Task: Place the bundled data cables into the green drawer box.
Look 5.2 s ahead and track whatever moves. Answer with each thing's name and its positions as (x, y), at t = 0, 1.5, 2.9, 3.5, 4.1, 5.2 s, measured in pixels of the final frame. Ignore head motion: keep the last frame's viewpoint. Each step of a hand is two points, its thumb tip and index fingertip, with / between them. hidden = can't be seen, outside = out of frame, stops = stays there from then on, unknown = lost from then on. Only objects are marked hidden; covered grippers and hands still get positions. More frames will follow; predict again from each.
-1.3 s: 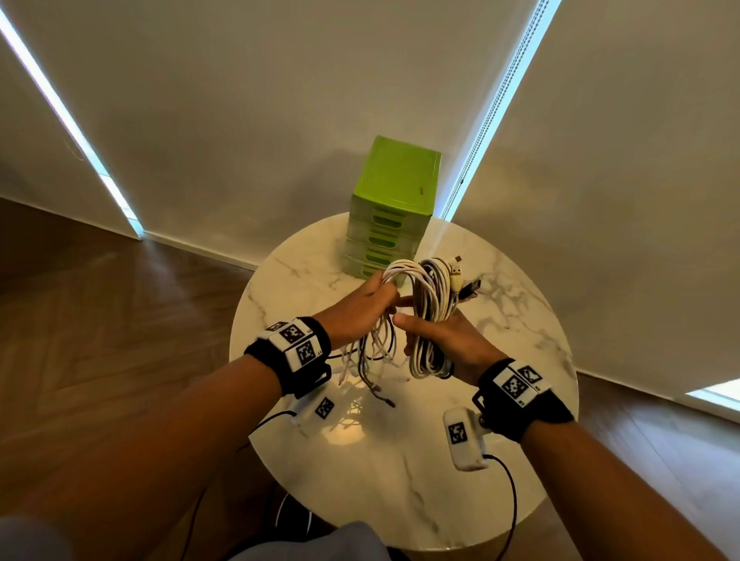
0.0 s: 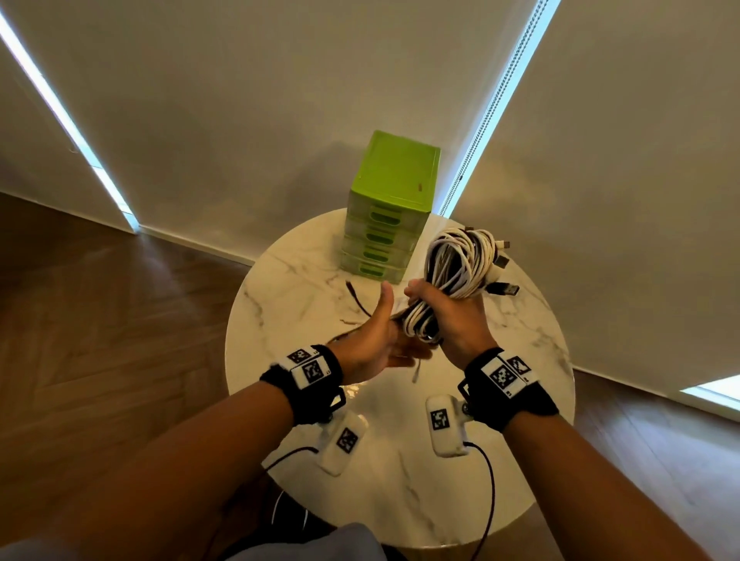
bundle of white and black cables: (456, 278) (428, 327) (436, 318) (483, 279) (449, 314) (486, 283)
left hand: (389, 286)/(439, 321) (405, 307)/(408, 322) (398, 265)/(400, 257) (431, 379)/(437, 386) (405, 284)/(413, 280) (409, 353)/(400, 382)
right hand: (415, 283)/(419, 282) (402, 350)/(397, 336) (406, 331)/(405, 329) (448, 289)/(447, 291) (424, 330)/(420, 331) (448, 292)/(449, 290)

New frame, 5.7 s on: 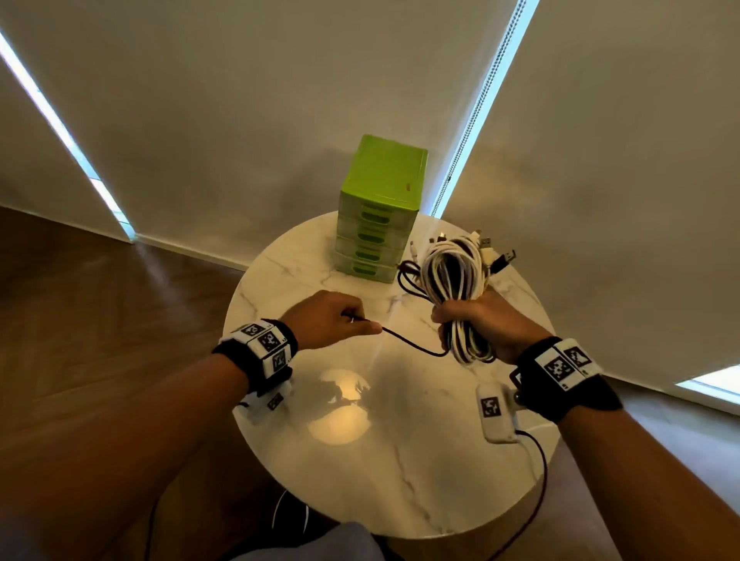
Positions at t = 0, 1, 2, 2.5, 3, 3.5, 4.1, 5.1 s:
bundle of white and black cables: (458, 291) (428, 311) (434, 312) (422, 325) (435, 315) (440, 312) (402, 335) (421, 296)
left hand: (381, 326)/(354, 329) (385, 257)/(387, 262) (395, 325)/(395, 312) (400, 317)/(408, 301) (415, 299)/(420, 284) (437, 302)/(413, 277) (416, 330)/(409, 284) (355, 265)/(366, 271)
right hand: (432, 313)/(434, 305) (400, 322)/(401, 307) (408, 324)/(409, 304) (403, 346)/(399, 325) (409, 331)/(407, 310) (412, 324)/(404, 314) (382, 356)/(382, 341) (402, 305)/(403, 306)

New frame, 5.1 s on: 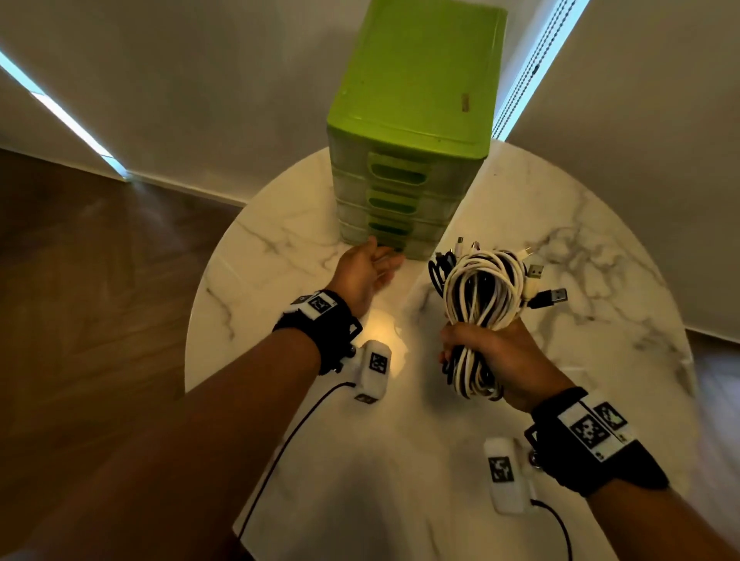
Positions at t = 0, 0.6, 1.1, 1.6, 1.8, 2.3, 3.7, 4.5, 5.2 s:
bundle of white and black cables: (480, 315) (462, 370) (388, 322) (360, 285) (356, 285) (356, 313) (361, 294) (360, 293) (359, 265)
clear drawer with green handle: (390, 244) (371, 308) (358, 318) (358, 318) (358, 318) (358, 318) (358, 318) (359, 308) (365, 277)
left hand: (371, 241)/(389, 245) (349, 343)/(376, 353) (325, 353)/(321, 341) (309, 340)/(311, 327) (315, 296)/(323, 283) (377, 278)/(381, 260) (361, 262)/(377, 247) (359, 253)/(339, 187) (351, 213)/(342, 185)
right hand: (446, 333)/(447, 325) (429, 397)/(431, 379) (367, 341)/(370, 329) (339, 293)/(355, 281) (325, 295)/(341, 287) (327, 289)/(348, 278) (336, 314)/(385, 272) (334, 354)/(356, 289) (353, 316)/(370, 250)

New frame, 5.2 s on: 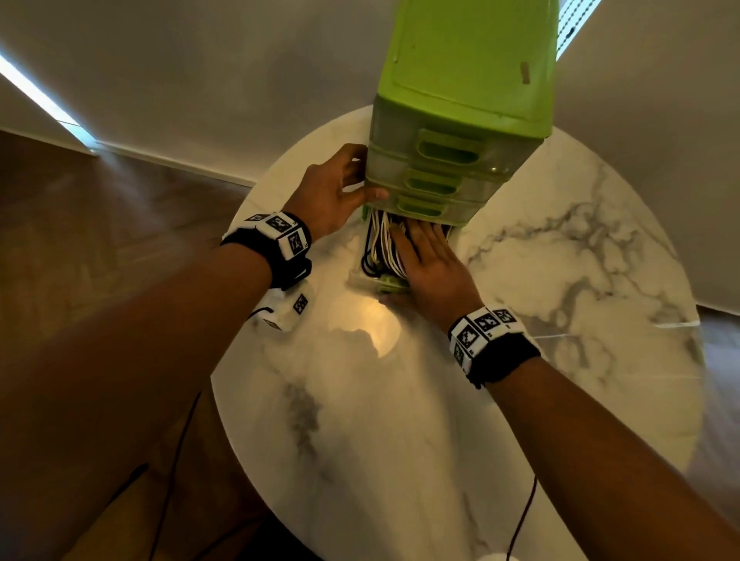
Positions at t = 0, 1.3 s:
clear drawer with green handle: (392, 257) (409, 226)
left hand: (382, 190)/(368, 159) (369, 203)/(363, 177)
right hand: (380, 298)/(397, 229) (450, 228)/(464, 213)

